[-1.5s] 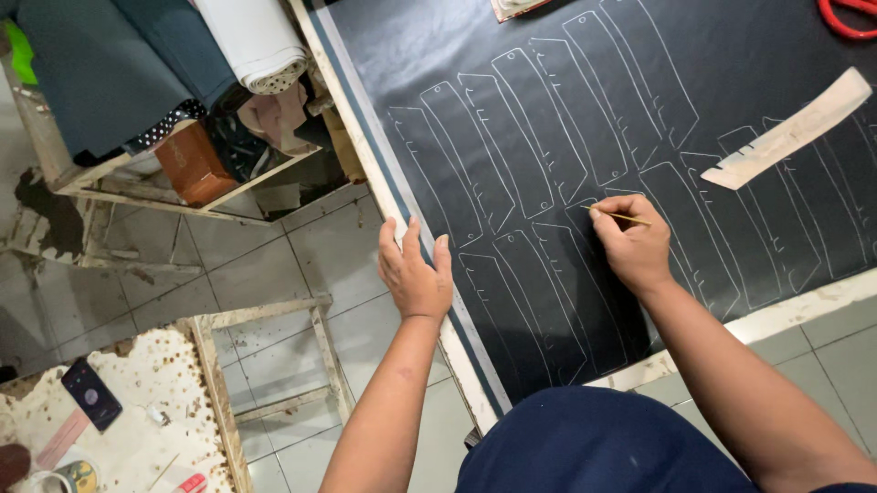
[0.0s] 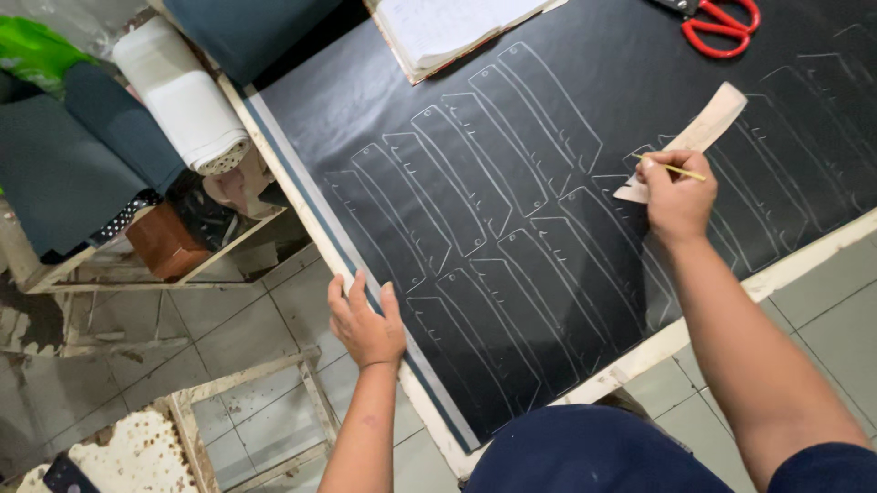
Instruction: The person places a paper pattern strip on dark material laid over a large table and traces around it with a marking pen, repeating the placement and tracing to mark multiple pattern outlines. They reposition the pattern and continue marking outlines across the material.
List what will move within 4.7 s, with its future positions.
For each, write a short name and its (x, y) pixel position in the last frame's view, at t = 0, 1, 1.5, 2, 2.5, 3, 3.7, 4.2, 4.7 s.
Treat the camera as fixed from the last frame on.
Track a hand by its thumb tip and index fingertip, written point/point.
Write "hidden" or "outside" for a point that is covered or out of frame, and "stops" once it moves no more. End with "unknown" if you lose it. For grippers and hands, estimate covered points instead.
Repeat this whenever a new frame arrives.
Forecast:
thin yellow marking pen: (671, 167) (712, 135) (658, 159) (709, 135) (729, 129) (770, 110) (843, 75) (850, 77) outside
long curved beige paper pattern strip: (688, 142) (688, 142) (596, 193) (595, 185) (598, 184) (598, 183) (608, 180) (607, 180) (592, 185)
left hand: (389, 289)/(360, 274) (370, 288)/(338, 276) (588, 229)/(576, 191) (575, 229)/(561, 188) (574, 233)/(558, 192) (568, 237)/(555, 198) (565, 241)/(552, 201) (558, 246)/(545, 207) (536, 241)/(524, 205)
right hand: (649, 159)/(657, 158) (687, 128)/(696, 126) (637, 161)/(640, 159) (688, 135)/(691, 132) (704, 125)/(706, 125) (749, 106)/(753, 105) (816, 69)/(822, 70) (819, 73)/(825, 74) outside

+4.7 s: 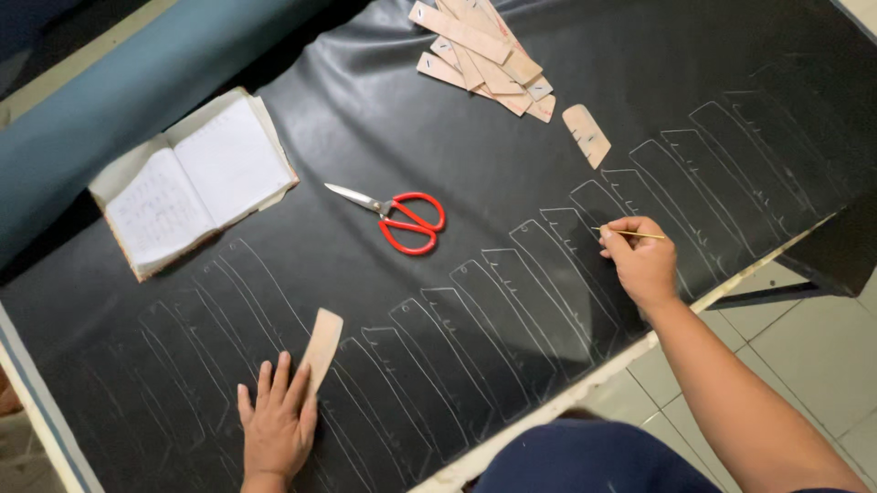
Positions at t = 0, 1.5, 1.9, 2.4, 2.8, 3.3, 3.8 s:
thin yellow marking pen: (630, 233) (625, 154) (641, 147) (684, 124) (703, 115) (745, 96) (761, 84)
long curved beige paper pattern strip: (311, 373) (467, 310) (466, 311) (464, 313) (464, 314) (463, 315) (454, 320)
left hand: (313, 394)/(303, 358) (501, 330)/(464, 301) (498, 331)/(461, 302) (496, 332)/(459, 302) (495, 334)/(457, 304) (490, 335)/(455, 306) (469, 340)/(442, 315)
right hand: (606, 226)/(612, 224) (604, 161)/(607, 157) (621, 152)/(624, 151) (657, 128)/(662, 127) (679, 117)/(684, 116) (717, 95)/(725, 95) (732, 80)/(740, 80)

